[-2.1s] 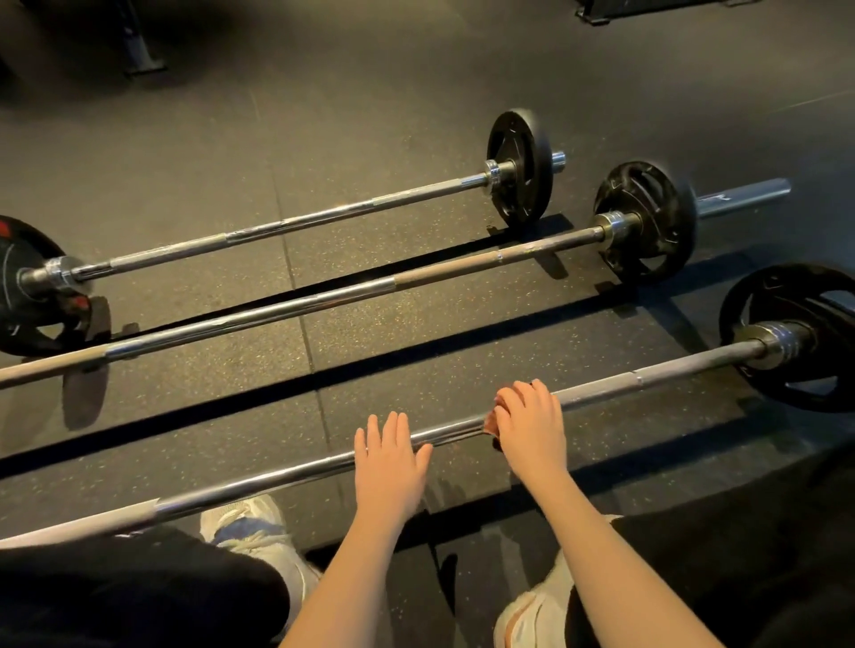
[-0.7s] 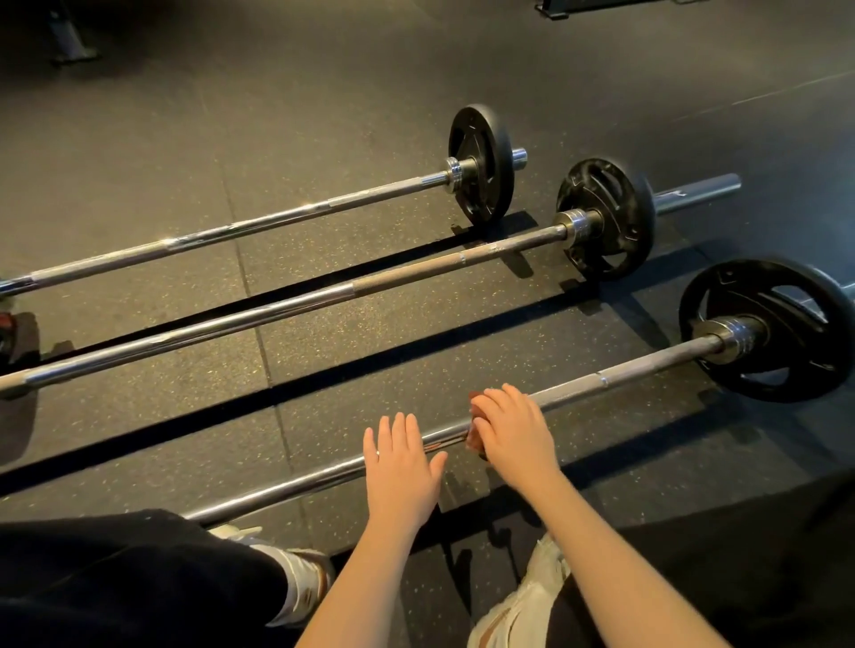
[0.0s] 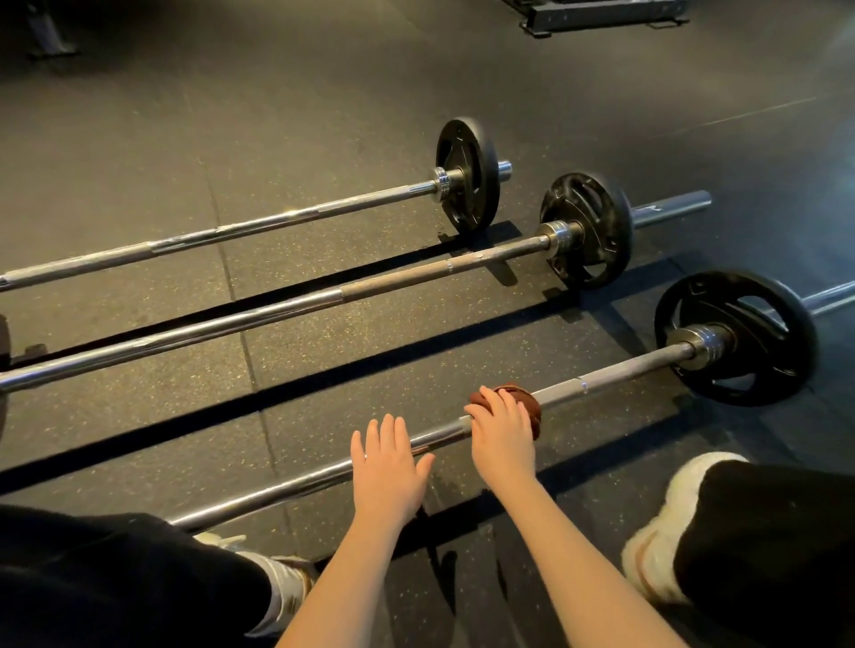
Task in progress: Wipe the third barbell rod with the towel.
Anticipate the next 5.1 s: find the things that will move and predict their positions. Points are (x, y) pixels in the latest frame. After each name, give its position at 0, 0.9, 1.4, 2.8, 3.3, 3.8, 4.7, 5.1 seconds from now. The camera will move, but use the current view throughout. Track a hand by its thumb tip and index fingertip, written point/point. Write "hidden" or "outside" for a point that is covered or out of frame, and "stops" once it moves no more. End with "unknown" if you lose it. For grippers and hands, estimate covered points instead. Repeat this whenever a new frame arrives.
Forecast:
small reddish-brown towel: (512, 406) (516, 414) (534, 401) (576, 376) (577, 382) (603, 380) (635, 372) (639, 368)
left hand: (427, 446)/(396, 410) (477, 443)/(455, 414) (477, 427)/(450, 412) (537, 419)/(490, 414) (537, 417)/(488, 417) (568, 403)/(523, 373) (570, 399)/(523, 372) (601, 398)/(557, 367)
right hand: (473, 420)/(467, 400) (514, 401)/(510, 391) (533, 376)/(530, 376) (569, 381)/(565, 376) (567, 381)/(561, 375) (597, 369)/(590, 358) (630, 361)/(625, 346) (633, 359)/(628, 345)

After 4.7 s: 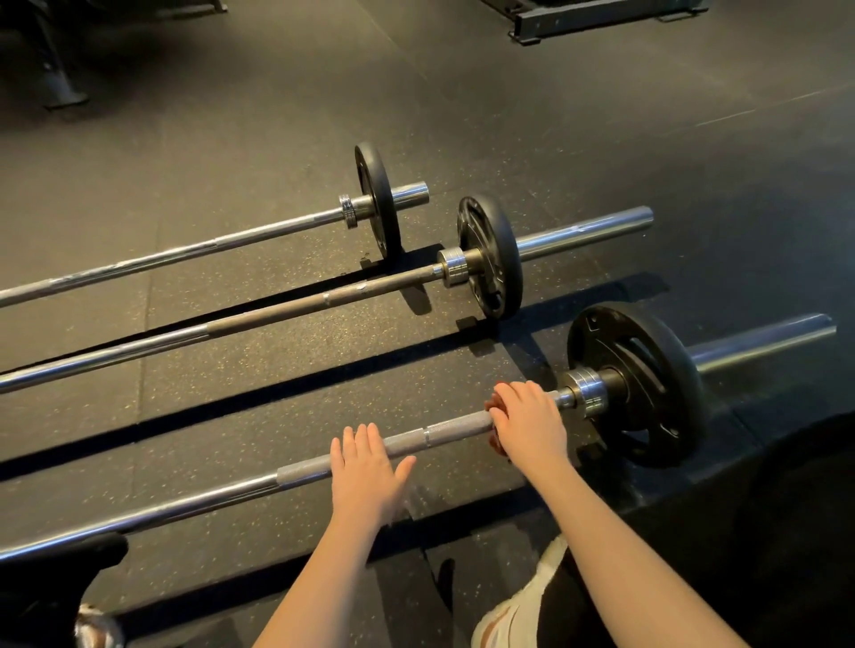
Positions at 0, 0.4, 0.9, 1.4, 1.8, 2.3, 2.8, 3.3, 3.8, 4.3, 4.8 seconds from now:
small reddish-brown towel: (501, 420) (506, 415) (532, 401) (529, 397) (578, 388) (567, 376) (552, 371) (587, 392) (716, 403) (729, 365) (677, 360)
left hand: (409, 450)/(370, 416) (441, 452)/(405, 412) (480, 440)/(443, 402) (497, 416)/(466, 387) (510, 402)/(480, 379) (517, 408)/(481, 378) (515, 401)/(478, 373) (512, 409)/(477, 383) (600, 377)/(575, 354) (663, 342)/(620, 306) (651, 316)/(616, 295)
right hand: (494, 407)/(495, 388) (498, 405)/(498, 388) (524, 407)/(527, 376) (516, 430)/(513, 396) (576, 409)/(582, 373) (561, 394)/(564, 369) (547, 350)/(549, 349) (581, 413)/(583, 375) (714, 392)/(715, 362) (734, 350)/(734, 329) (673, 354)/(664, 332)

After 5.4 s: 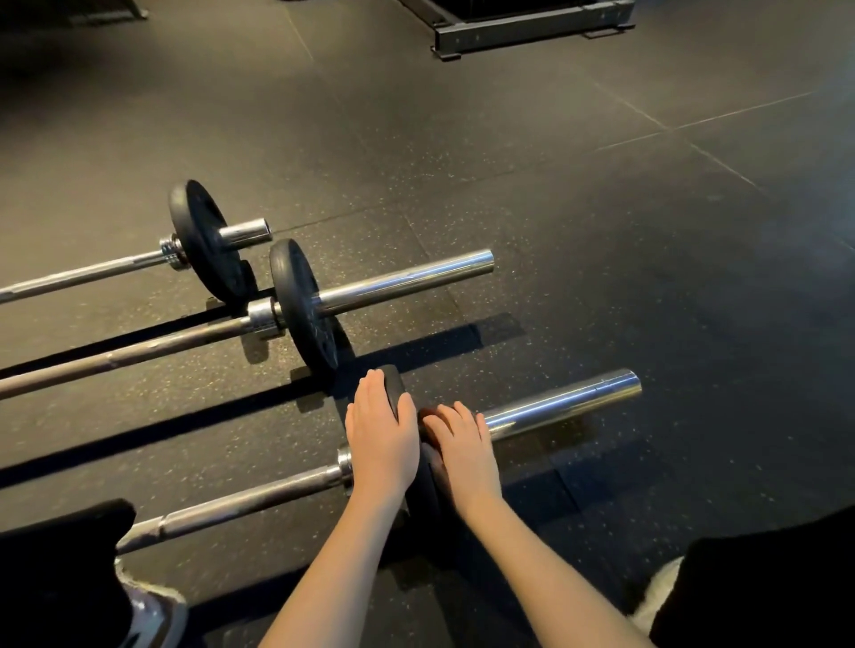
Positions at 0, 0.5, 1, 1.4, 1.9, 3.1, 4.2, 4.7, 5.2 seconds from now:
small reddish-brown towel: (436, 432) (452, 432) (508, 414) (535, 407) (547, 405) (584, 397) (525, 410) (508, 429) (502, 421)
left hand: (400, 392)/(378, 365) (403, 394)/(384, 367) (407, 393)/(390, 361) (457, 413)/(442, 367) (502, 440)/(489, 392) (512, 430)/(497, 389) (480, 422)/(484, 405) (410, 394)/(400, 362) (399, 398)/(384, 366)
right hand: (426, 440)/(424, 414) (450, 429)/(448, 407) (498, 422)/(501, 398) (523, 416)/(531, 389) (537, 415)/(541, 387) (576, 401)/(582, 376) (519, 419)/(524, 384) (511, 403)/(504, 380) (510, 419)/(513, 383)

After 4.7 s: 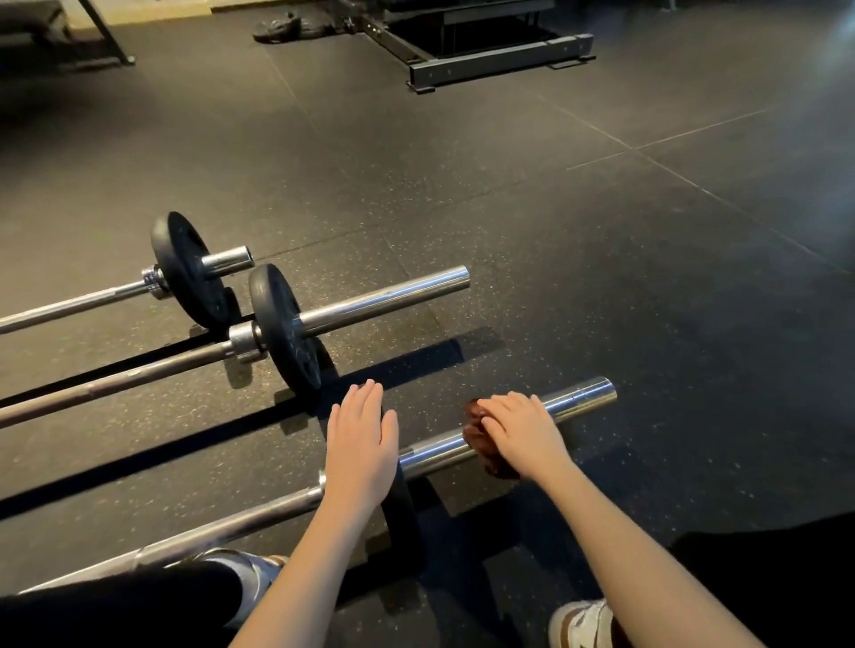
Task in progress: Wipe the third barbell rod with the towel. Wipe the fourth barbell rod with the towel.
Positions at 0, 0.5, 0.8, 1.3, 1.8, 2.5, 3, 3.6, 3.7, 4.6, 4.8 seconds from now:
small reddish-brown towel: (488, 438) (481, 431) (454, 443) (453, 439) (440, 453) (356, 317) (345, 302) (313, 320) (313, 314) (352, 304) (347, 310)
left hand: (386, 406)/(377, 376) (376, 410)/(361, 381) (372, 411)/(358, 383) (371, 416)/(356, 385) (371, 420)/(363, 395) (283, 344)/(258, 308) (290, 290)/(272, 255) (279, 281)/(275, 259) stops
right hand: (489, 411)/(481, 390) (488, 428)/(490, 392) (455, 427)/(446, 405) (454, 438)/(452, 411) (443, 446)/(429, 422) (341, 311)/(334, 294) (332, 295)/(327, 286) (310, 311)/(312, 308) (312, 332)/(308, 318) (350, 303)/(354, 299) (347, 312)/(349, 302)

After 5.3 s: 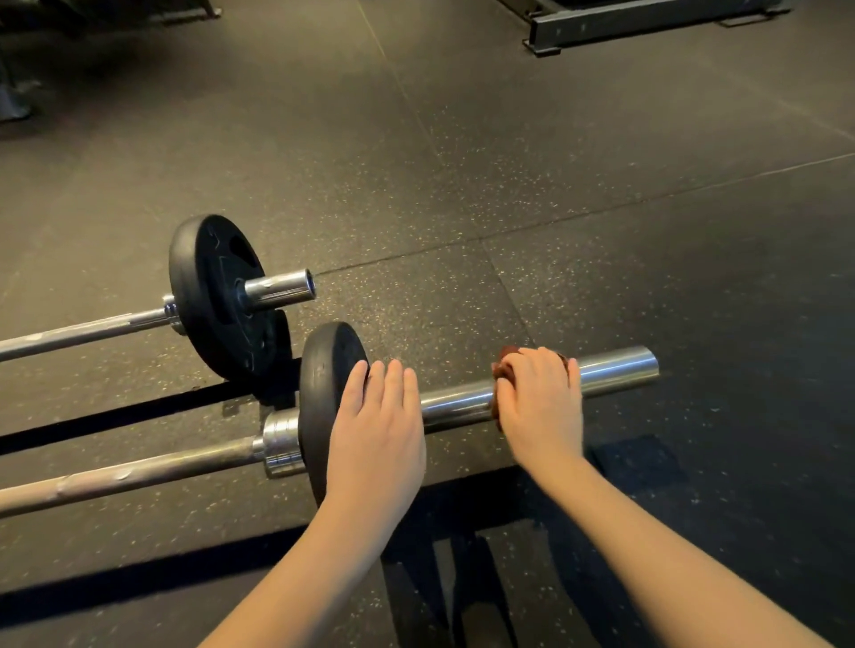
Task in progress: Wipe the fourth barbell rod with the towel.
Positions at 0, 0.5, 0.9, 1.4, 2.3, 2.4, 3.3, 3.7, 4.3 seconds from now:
small reddish-brown towel: (513, 379) (513, 395) (532, 388) (561, 380) (587, 379) (596, 384) (521, 393) (514, 398) (515, 401)
left hand: (418, 413)/(406, 360) (458, 413)/(454, 366) (457, 413)/(451, 366) (483, 421)/(477, 368) (492, 422)/(483, 364) (489, 423)/(480, 365) (474, 430)/(466, 378) stops
right hand: (500, 380)/(500, 371) (507, 393)/(504, 374) (524, 394)/(522, 379) (556, 347)/(558, 353) (582, 379)/(581, 364) (596, 377)/(588, 361) (518, 380)/(516, 380) (506, 399)/(503, 390) (505, 367)/(498, 366)

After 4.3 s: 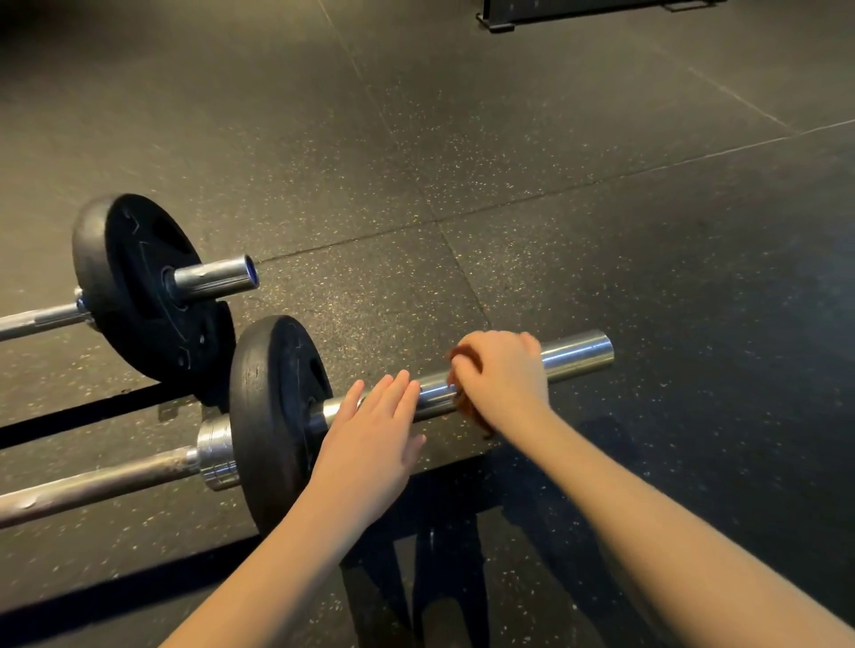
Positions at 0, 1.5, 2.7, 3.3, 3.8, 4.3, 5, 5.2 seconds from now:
small reddish-brown towel: (472, 386) (380, 411) (459, 372) (554, 355) (558, 357) (549, 365) (492, 364) (457, 383)
left hand: (428, 421)/(421, 361) (262, 377)/(252, 324) (340, 413)/(304, 358) (436, 423)/(428, 361) (434, 427)/(428, 363) (430, 429)/(428, 363) (399, 436)/(414, 375) (368, 471)/(381, 412)
right hand: (460, 352)/(453, 351) (384, 411)/(376, 391) (435, 387)/(432, 375) (547, 363)/(544, 336) (540, 372)/(545, 338) (549, 346)/(550, 329) (495, 355)/(492, 337) (462, 394)/(459, 361)

